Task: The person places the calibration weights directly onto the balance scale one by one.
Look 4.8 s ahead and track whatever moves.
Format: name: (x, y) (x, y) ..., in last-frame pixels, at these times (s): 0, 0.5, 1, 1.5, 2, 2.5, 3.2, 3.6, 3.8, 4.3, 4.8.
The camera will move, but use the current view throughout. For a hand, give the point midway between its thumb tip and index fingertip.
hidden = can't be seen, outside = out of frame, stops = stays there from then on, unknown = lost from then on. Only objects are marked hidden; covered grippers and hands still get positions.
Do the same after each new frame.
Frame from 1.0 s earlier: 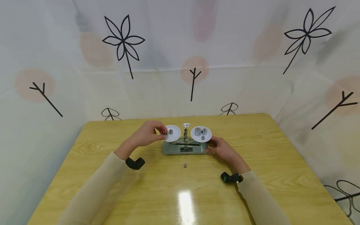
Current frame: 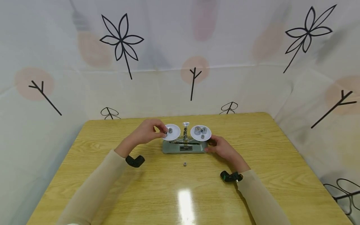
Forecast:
tiny silver calibration weight: (184, 164) (184, 164) (184, 164) (184, 164) (184, 164) (185, 164) (184, 166) (183, 164) (182, 163) (180, 160) (178, 154)
left hand: (171, 135) (170, 137) (174, 149) (182, 161) (188, 162) (190, 165) (190, 167) (188, 166) (187, 165) (185, 161) (183, 156)

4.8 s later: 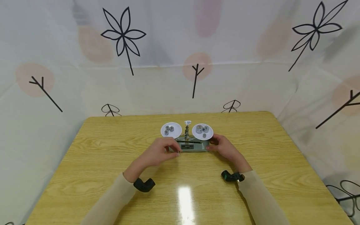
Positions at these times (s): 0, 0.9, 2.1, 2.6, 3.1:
tiny silver calibration weight: (179, 153) (174, 139) (170, 132) stops
left hand: (185, 155) (179, 141) (175, 135) stops

